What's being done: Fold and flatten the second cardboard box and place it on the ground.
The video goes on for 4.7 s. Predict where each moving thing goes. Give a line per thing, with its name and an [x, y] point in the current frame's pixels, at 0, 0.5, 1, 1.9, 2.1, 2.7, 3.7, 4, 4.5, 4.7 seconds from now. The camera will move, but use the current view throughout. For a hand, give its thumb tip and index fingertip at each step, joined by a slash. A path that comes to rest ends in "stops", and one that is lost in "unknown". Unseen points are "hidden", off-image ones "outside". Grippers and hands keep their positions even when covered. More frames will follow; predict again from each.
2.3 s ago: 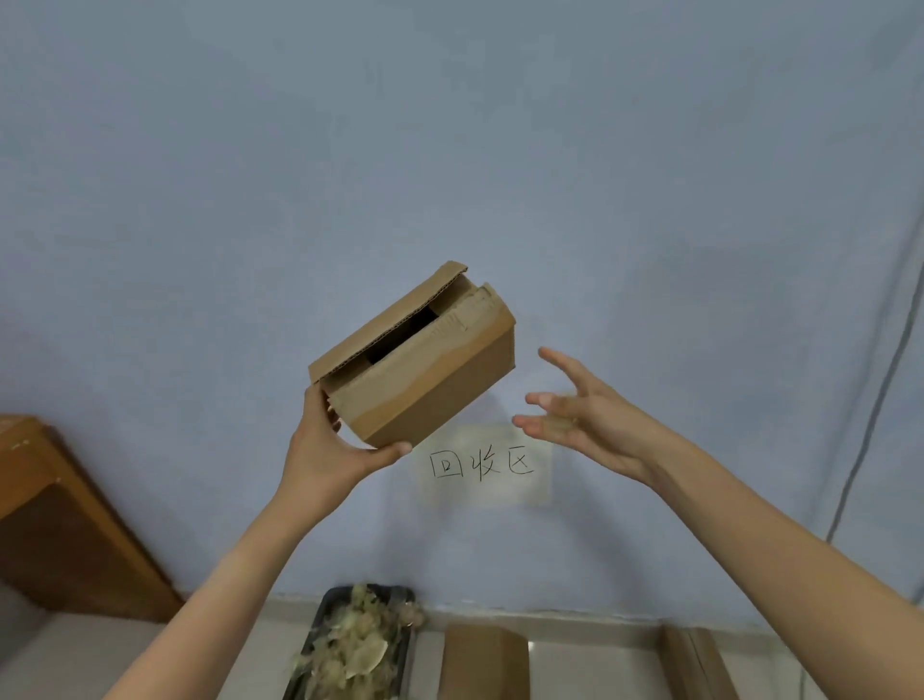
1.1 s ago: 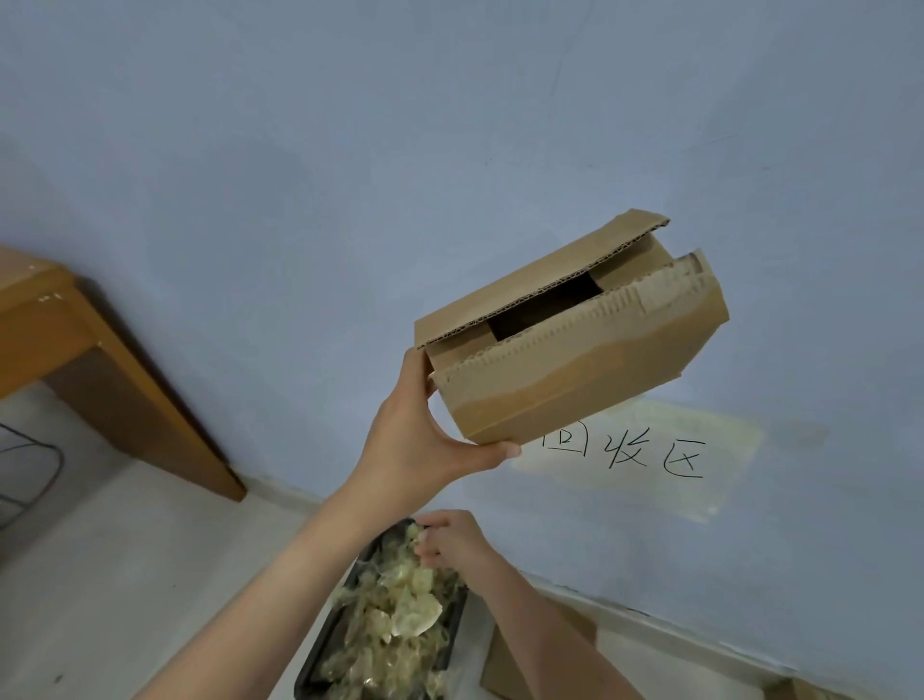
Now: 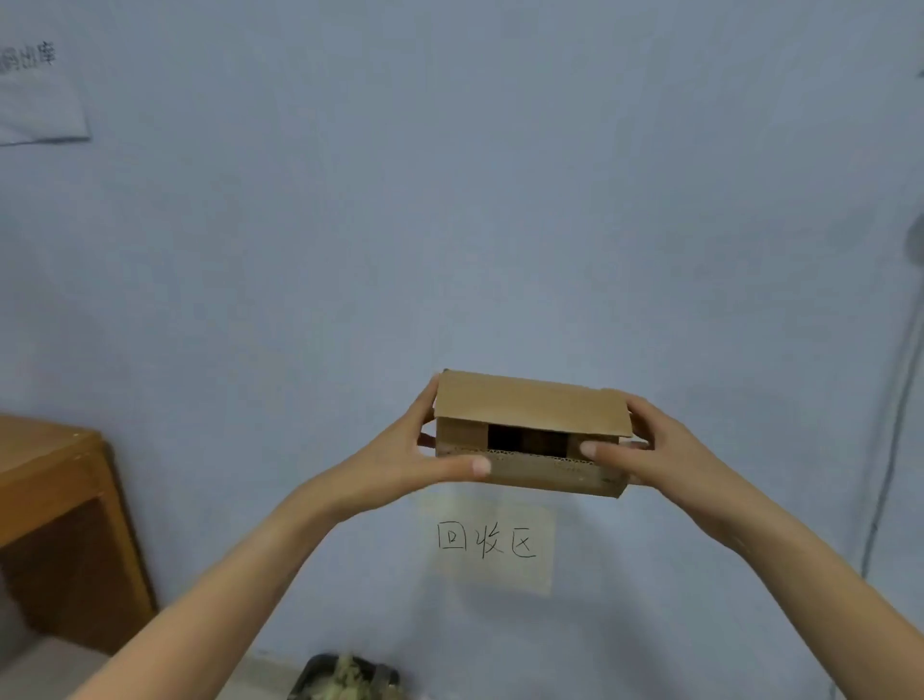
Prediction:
brown cardboard box with loose flaps: [531, 432] [531, 376] [549, 381] [565, 371] [553, 379] [540, 379] [520, 381] [496, 415] [478, 641] outside
left hand: [482, 469]/[460, 372] [495, 355]/[448, 345] [473, 350]/[475, 365] [497, 346]/[472, 355] [504, 374]/[462, 324] [492, 369]/[446, 360] [381, 367]/[376, 393] [401, 406]/[411, 388] [442, 636]/[420, 637] outside
right hand: [584, 447]/[582, 396] [576, 373]/[586, 345] [601, 366]/[608, 358] [641, 358]/[653, 378] [624, 401]/[634, 355] [578, 372]/[629, 364] [641, 386]/[643, 401] [605, 442]/[568, 409] [522, 683]/[512, 636] outside

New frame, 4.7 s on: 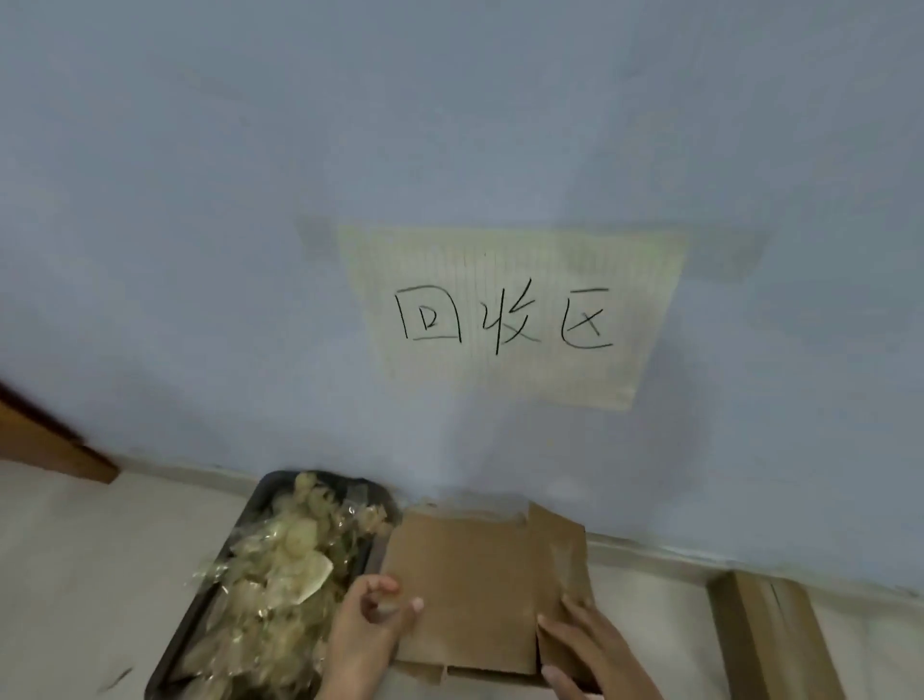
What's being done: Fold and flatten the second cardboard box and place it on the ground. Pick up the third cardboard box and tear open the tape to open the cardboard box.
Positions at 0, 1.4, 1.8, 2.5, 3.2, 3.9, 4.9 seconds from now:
small taped cardboard box: [772, 639] [772, 639] [772, 639] [772, 639] [772, 639] [779, 643] outside
left hand: [433, 611]/[399, 603] [449, 603]/[438, 569] [474, 487]/[458, 452] unknown
right hand: [550, 677]/[537, 615] [532, 605]/[511, 572] [580, 506]/[591, 448] unknown

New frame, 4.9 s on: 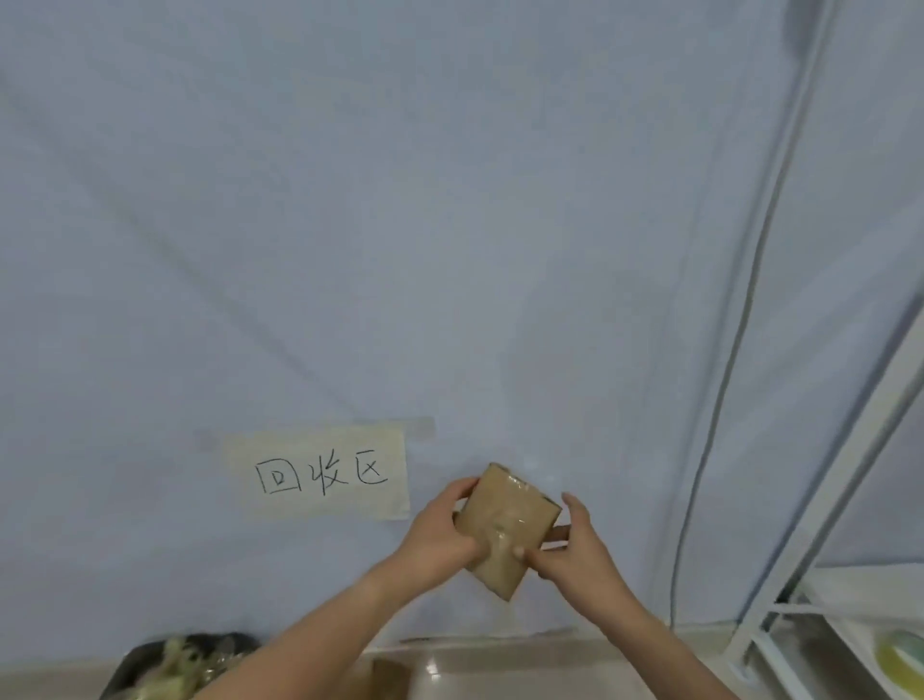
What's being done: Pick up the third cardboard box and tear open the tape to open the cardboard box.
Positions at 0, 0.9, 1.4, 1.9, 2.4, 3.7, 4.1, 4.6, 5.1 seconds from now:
small taped cardboard box: [507, 528] [280, 307] [290, 327] [213, 360] [282, 363] [152, 364] [175, 378] [235, 425] [226, 340]
clear packing tape wad: [501, 534] [219, 340] [250, 357] [258, 340] [411, 310] [183, 345] [231, 396] [360, 337] [285, 271]
left hand: [489, 551]/[493, 485] [288, 417]/[204, 233] [296, 442]/[218, 242] [303, 430]/[195, 240] [138, 424]/[70, 306] [113, 448]/[95, 288] [131, 443]/[109, 271] [214, 505]/[121, 274] [216, 436]/[102, 247]
right hand: [513, 556]/[551, 496] [263, 351]/[277, 259] [260, 332]/[261, 342] [287, 319]/[281, 341] [453, 265]/[450, 264] [228, 240]/[282, 280] [266, 386]/[296, 430] [374, 302]/[387, 297] [284, 127]/[304, 216]

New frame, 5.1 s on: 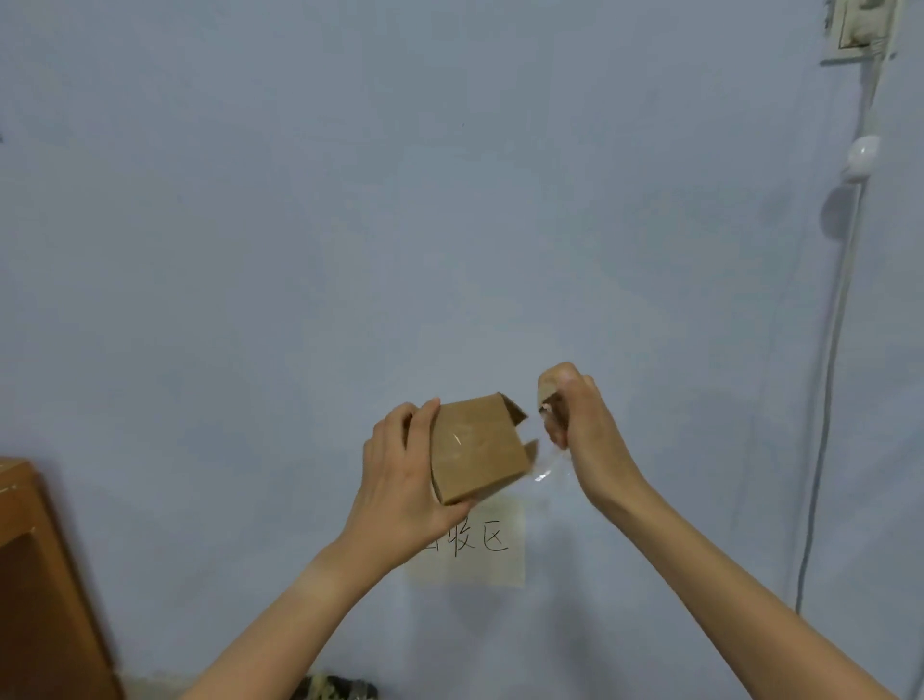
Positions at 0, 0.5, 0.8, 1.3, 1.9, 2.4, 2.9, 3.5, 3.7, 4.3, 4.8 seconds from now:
small taped cardboard box: [475, 447] [457, 440] [443, 432] [452, 435] [446, 440] [450, 441] [438, 472] [453, 438] [452, 442] [357, 451] [415, 443]
clear packing tape wad: [549, 430] [525, 487] [532, 496] [523, 493] [531, 505] [542, 467] [536, 474] [569, 470] [561, 456] [564, 424] [542, 440]
left hand: [484, 501]/[434, 403] [471, 490]/[402, 382] [472, 485]/[420, 382] [486, 463]/[454, 390] [494, 462]/[462, 397] [492, 475]/[465, 384] [504, 505]/[494, 394] [411, 513]/[374, 377] [412, 499]/[379, 396] [311, 516]/[323, 423] [379, 508]/[375, 397]
right hand: [552, 374]/[555, 406] [523, 481]/[480, 452] [484, 432]/[478, 458] [482, 453]/[502, 464] [492, 462]/[497, 477] [503, 462]/[507, 475] [499, 454]/[506, 460] [549, 451]/[517, 438] [548, 428]/[540, 439] [533, 396]/[555, 405] [522, 409]/[582, 429]

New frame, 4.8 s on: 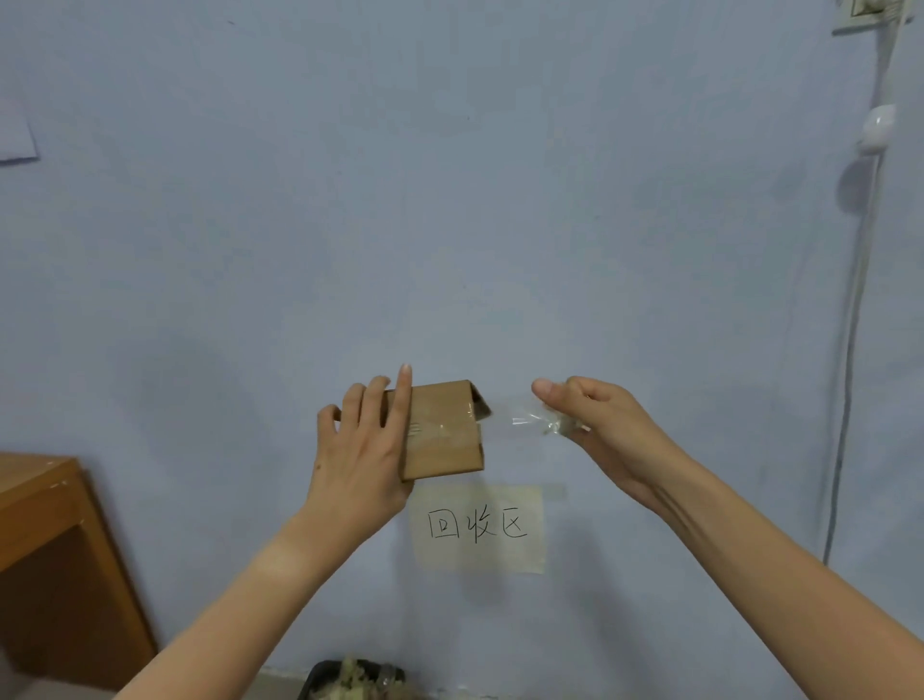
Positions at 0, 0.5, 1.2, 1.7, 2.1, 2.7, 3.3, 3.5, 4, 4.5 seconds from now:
small taped cardboard box: [430, 429] [463, 451] [428, 430] [423, 425] [411, 435] [400, 444] [402, 456] stops
clear packing tape wad: [550, 420] [540, 420] [556, 431] [547, 420] [524, 463] [515, 477] [487, 507] [499, 502] [485, 531] [507, 508]
left hand: [399, 490]/[391, 385] [424, 506]/[452, 397] [418, 490]/[385, 397] [422, 480]/[375, 391] [405, 489]/[361, 403] [398, 497]/[354, 413] [401, 508]/[355, 425] [403, 507]/[355, 425] [406, 506]/[356, 422] [410, 511]/[358, 426]
right hand: [530, 390]/[589, 409] [490, 440]/[521, 410] [528, 405]/[540, 417] [525, 430]/[541, 443] [502, 409]/[512, 450] [484, 445]/[505, 462] [478, 483]/[478, 494] [482, 488]/[479, 494] [481, 525]/[483, 531] [495, 485]/[524, 472]

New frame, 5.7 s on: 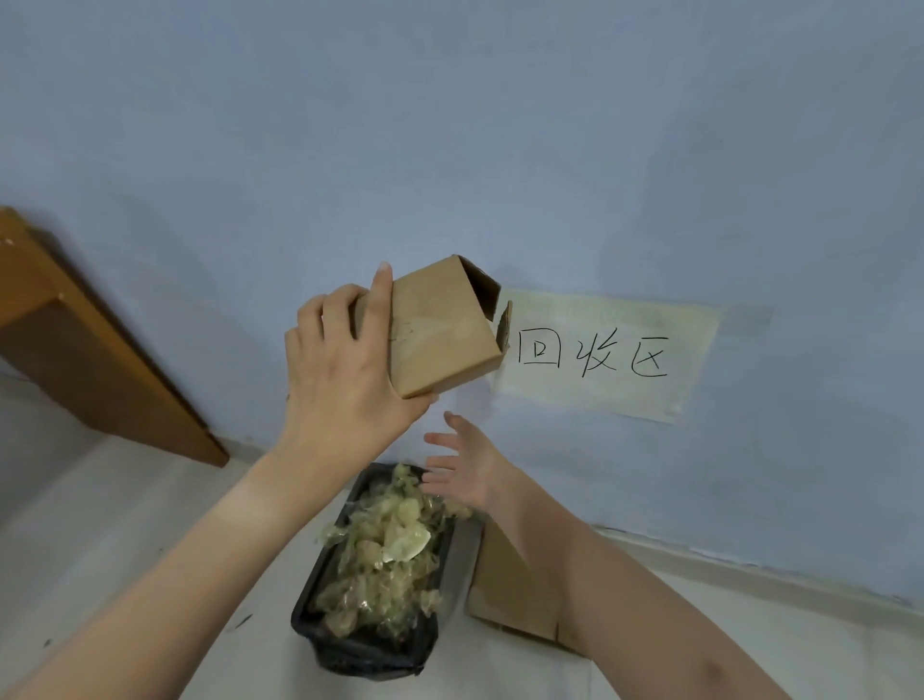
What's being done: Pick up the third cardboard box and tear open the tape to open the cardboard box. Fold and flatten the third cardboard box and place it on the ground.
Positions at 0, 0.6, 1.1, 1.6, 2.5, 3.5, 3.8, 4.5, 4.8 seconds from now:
small taped cardboard box: [437, 326] [586, 287] hidden hidden hidden hidden hidden outside [655, 463]
left hand: [440, 392]/[375, 278] [525, 393]/[480, 191] unknown
right hand: [440, 413]/[420, 442] [746, 234]/[687, 244] unknown

